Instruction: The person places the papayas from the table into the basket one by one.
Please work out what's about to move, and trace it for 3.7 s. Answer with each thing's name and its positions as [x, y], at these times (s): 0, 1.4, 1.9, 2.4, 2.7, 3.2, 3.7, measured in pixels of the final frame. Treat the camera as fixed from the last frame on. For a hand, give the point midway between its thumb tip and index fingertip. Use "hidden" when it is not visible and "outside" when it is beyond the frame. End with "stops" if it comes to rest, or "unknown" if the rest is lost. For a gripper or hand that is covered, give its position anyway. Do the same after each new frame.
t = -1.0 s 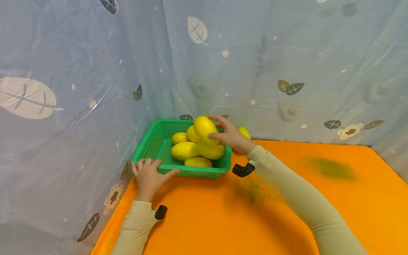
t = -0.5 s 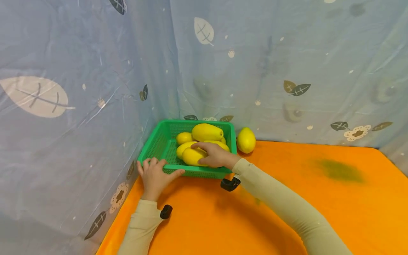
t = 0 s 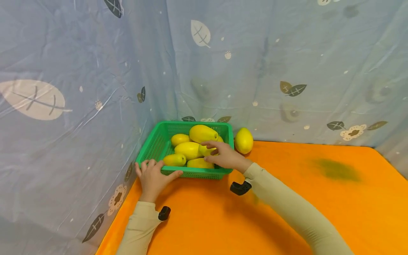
large yellow papaya: [244, 141] [244, 141] [244, 141] [244, 141] [251, 128] [205, 139] [189, 156]
right hand: [204, 151] [277, 141] [253, 135] [251, 135] [255, 122] [206, 132] [192, 151]

